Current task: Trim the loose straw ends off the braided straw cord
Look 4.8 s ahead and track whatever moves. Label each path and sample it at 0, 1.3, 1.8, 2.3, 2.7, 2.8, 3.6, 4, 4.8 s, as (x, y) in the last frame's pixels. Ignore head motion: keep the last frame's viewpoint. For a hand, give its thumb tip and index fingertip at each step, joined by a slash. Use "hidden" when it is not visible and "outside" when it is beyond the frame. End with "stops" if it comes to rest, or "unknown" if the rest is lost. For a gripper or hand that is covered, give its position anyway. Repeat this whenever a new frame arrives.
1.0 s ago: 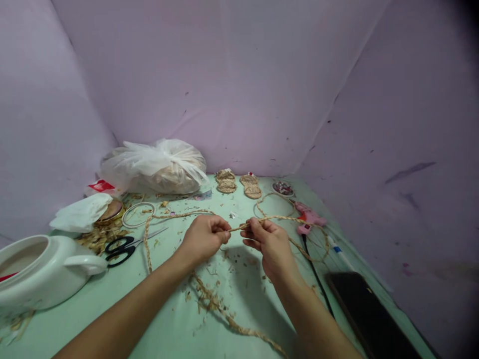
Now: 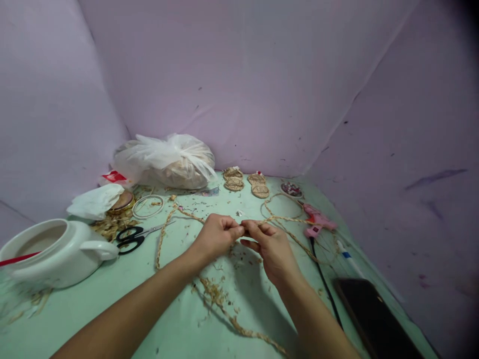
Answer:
braided straw cord: (242, 227) (247, 245) (251, 236) (252, 238) (247, 243) (247, 238) (247, 231) (245, 214) (251, 233)
left hand: (244, 231)/(239, 238) (238, 251)/(232, 257) (245, 244)/(248, 234) (246, 243)/(247, 250) (238, 251)/(239, 254) (238, 246)/(238, 250) (239, 240)/(242, 229) (201, 213)/(202, 217) outside/(282, 358)
right hand: (250, 219)/(247, 222) (265, 211)/(261, 217) (271, 209)/(267, 215) (267, 212)/(266, 220) (255, 219)/(254, 227) (261, 217)/(259, 223) (263, 215)/(259, 221) (305, 199)/(304, 206) (295, 205)/(295, 209)

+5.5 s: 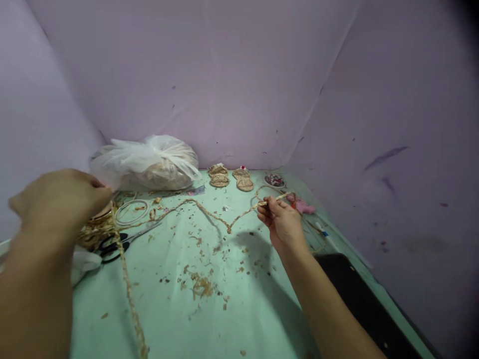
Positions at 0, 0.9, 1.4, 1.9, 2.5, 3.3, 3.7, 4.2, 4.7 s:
braided straw cord: (228, 227) (229, 231) (230, 224) (247, 237) (228, 237) (221, 192) (218, 219) (235, 222) (226, 223)
left hand: (110, 191)/(100, 196) (215, 247)/(210, 255) (224, 226)/(228, 222) (240, 252)/(229, 264) (230, 224)/(229, 236) (154, 194)/(154, 198) (180, 199)/(183, 178) (225, 227)/(223, 239) (221, 226)/(219, 236)
right hand: (267, 195)/(268, 201) (252, 200)/(252, 207) (240, 208)/(242, 216) (251, 209)/(251, 213) (231, 214)/(230, 222) (300, 185)/(298, 190) (258, 195)/(260, 205) (251, 206)/(252, 210) (241, 201)/(234, 207)

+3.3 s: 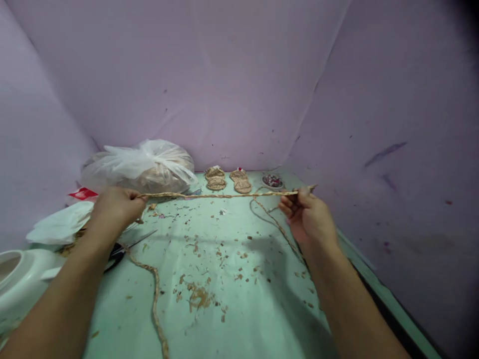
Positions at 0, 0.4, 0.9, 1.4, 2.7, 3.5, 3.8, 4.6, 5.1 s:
braided straw cord: (217, 196) (213, 225) (231, 227) (223, 228) (221, 225) (226, 226) (227, 227) (220, 234) (219, 229)
left hand: (147, 200)/(148, 205) (173, 205)/(176, 184) (221, 233)/(220, 246) (217, 231)/(216, 243) (218, 227)/(214, 239) (222, 233)/(216, 247) (221, 234)/(217, 246) (214, 235)/(209, 246) (208, 231)/(206, 241)
right hand: (298, 187)/(296, 191) (255, 199)/(257, 209) (248, 210)/(249, 214) (237, 206)/(230, 211) (234, 213)/(232, 213) (237, 212)/(235, 212) (238, 212)/(236, 214) (222, 226)/(225, 230) (234, 214)/(239, 218)

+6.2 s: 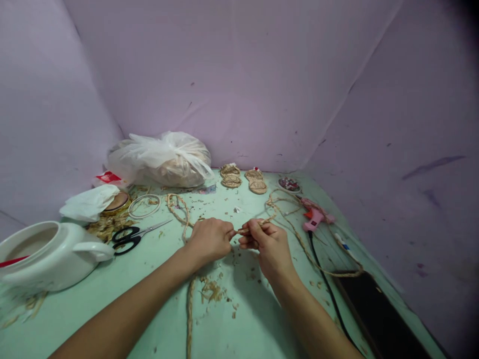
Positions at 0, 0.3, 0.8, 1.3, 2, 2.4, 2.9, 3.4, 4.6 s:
left hand: (228, 233)/(226, 242) (229, 227)/(225, 238) (223, 225)/(223, 232) (230, 227)/(229, 238) (225, 234)/(222, 244) (229, 228)/(229, 236) (222, 225)/(219, 231) (227, 219)/(213, 230) unknown
right hand: (248, 217)/(246, 226) (239, 221)/(238, 218) (251, 215)/(251, 219) (236, 225)/(235, 223) (240, 225)/(240, 228) (237, 223)/(236, 223) (256, 212)/(257, 213) (245, 220)/(245, 230) (245, 231)/(244, 245)

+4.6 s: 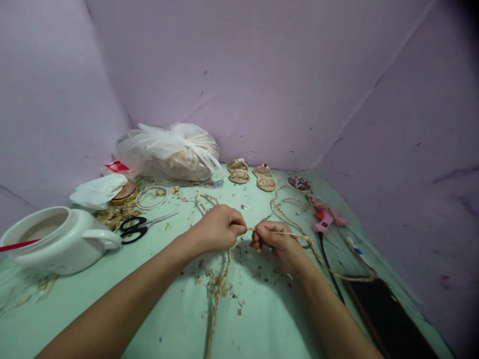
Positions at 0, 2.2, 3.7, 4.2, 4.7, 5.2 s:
braided straw cord: (251, 229) (255, 220) (271, 226) (266, 214) (261, 211) (239, 198)
right hand: (255, 228)/(253, 243) (334, 195)/(335, 199) (283, 204)/(279, 213) (283, 201)/(278, 205) (287, 198)/(283, 205) (283, 201)/(282, 207)

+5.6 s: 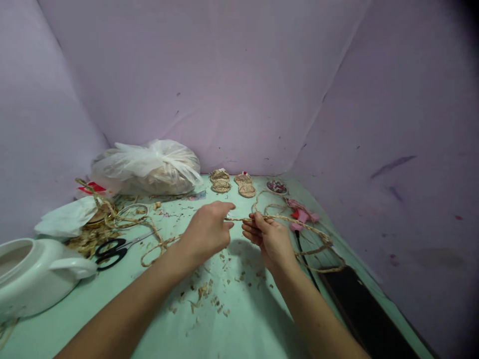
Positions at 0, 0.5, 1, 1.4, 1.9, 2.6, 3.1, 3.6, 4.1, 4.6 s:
left hand: (232, 221)/(236, 208) (233, 228)/(231, 237) (230, 225)/(227, 233) (232, 223)/(225, 232) (233, 224)/(231, 228) (236, 227)/(232, 234) (231, 228)/(231, 232) (232, 230)/(232, 223) (229, 224)/(227, 232) (228, 226)/(227, 230)
right hand: (252, 211)/(252, 217) (255, 211)/(256, 214) (250, 212)/(246, 218) (256, 205)/(245, 213) (251, 211)/(249, 216) (242, 217)/(244, 218) (250, 211)/(255, 216) (245, 215)/(246, 219) (244, 214)/(247, 221) (249, 214)/(250, 217)

